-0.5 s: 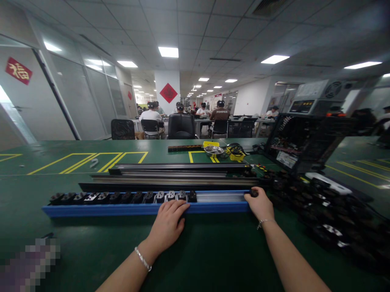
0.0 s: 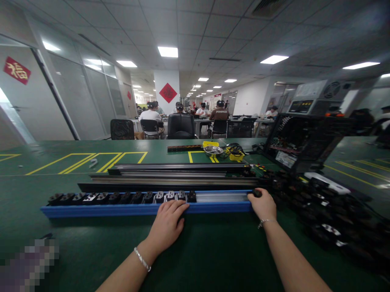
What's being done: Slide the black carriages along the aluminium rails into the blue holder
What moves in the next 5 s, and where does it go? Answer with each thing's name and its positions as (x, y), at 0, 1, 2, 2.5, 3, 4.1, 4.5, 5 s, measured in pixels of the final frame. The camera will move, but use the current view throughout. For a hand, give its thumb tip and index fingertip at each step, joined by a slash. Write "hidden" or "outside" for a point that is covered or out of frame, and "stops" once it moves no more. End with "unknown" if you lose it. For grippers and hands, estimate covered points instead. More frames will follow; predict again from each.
black carriage: (257, 193) (273, 198) (272, 196) hidden hidden hidden hidden hidden
black carriage: (191, 196) (191, 196) (191, 196) (193, 195) (194, 196) (196, 195) (197, 195) (199, 195)
right hand: (251, 194)/(255, 190) (265, 198)/(268, 195) (267, 195)/(267, 193) (191, 195)/(194, 188) (191, 196)/(192, 192) (193, 196)/(194, 193) (194, 196)/(195, 194) (197, 195)/(197, 193)

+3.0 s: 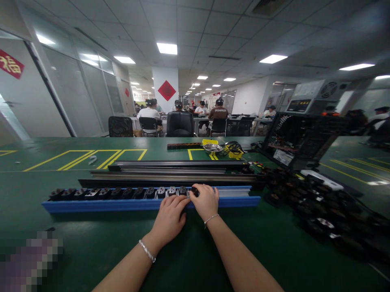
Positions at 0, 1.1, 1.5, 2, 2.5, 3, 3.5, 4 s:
black carriage: (194, 191) (196, 190) (198, 190) (200, 190) (202, 190) (206, 190) stops
right hand: (191, 191)/(192, 188) (194, 191)/(194, 189) (195, 191)/(195, 190) (197, 191)/(198, 189) (200, 191)/(201, 189) (203, 191)/(205, 190) stops

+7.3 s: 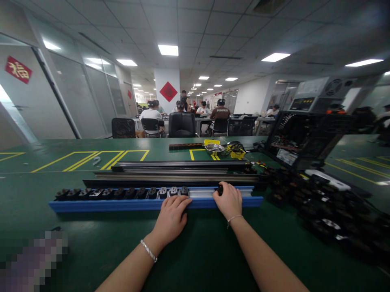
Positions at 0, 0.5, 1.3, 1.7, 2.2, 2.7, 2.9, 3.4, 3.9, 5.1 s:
black carriage: (220, 190) (221, 190) (225, 190) (227, 190) (230, 190) (231, 191) (232, 190) (234, 189) (237, 190) (244, 189)
right hand: (218, 191)/(219, 185) (219, 191)/(220, 185) (223, 191)/(223, 185) (226, 191)/(226, 184) (229, 191)/(229, 185) (229, 191)/(230, 184) (230, 191)/(230, 184) (231, 191)/(232, 186) (234, 191)/(235, 185) (240, 191)/(241, 186)

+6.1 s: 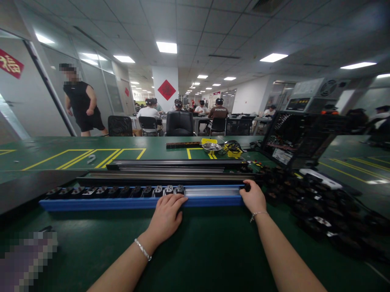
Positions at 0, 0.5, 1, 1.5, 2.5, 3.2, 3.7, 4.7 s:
black carriage: (247, 187) (252, 187) (255, 187) (257, 188) (265, 188) (261, 194) (260, 192) hidden
right hand: (244, 190)/(243, 182) (247, 189)/(249, 184) (250, 189)/(251, 184) (252, 189)/(253, 185) (259, 189)/(263, 184) (260, 196)/(257, 187) (260, 191)/(258, 188) (180, 189)/(180, 186)

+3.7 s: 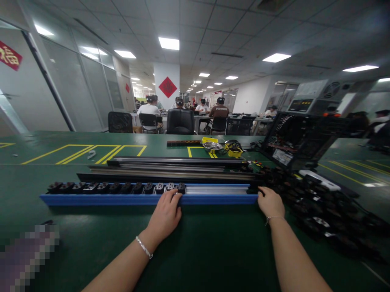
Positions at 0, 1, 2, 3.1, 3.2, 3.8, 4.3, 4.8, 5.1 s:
black carriage with metal top: (181, 188) (184, 187) (186, 186) (190, 187) (190, 186) (191, 187) (196, 186) (200, 186) (202, 187)
right hand: (260, 191)/(257, 187) (180, 186)/(181, 184) (184, 188)/(185, 186) (190, 188)/(190, 187) (190, 188)/(190, 187) (190, 188)/(191, 187) (195, 187)/(196, 184) (198, 188)/(198, 184) (200, 188)/(201, 184)

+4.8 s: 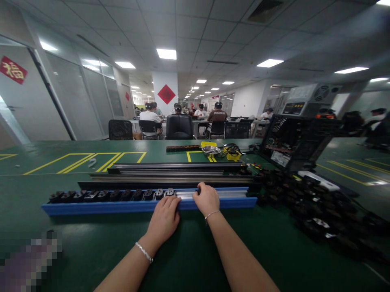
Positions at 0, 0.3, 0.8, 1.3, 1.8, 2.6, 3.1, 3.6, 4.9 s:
black carriage with metal top: (199, 191) (201, 191) (204, 191) (207, 190) (211, 191) (217, 190) (219, 192) (220, 191) (227, 190)
right hand: (197, 192)/(197, 189) (199, 192)/(200, 189) (202, 192)/(203, 188) (206, 192)/(206, 189) (210, 192)/(210, 187) (215, 191)/(214, 186) (218, 192)/(217, 189) (218, 192)/(217, 189) (225, 192)/(226, 188)

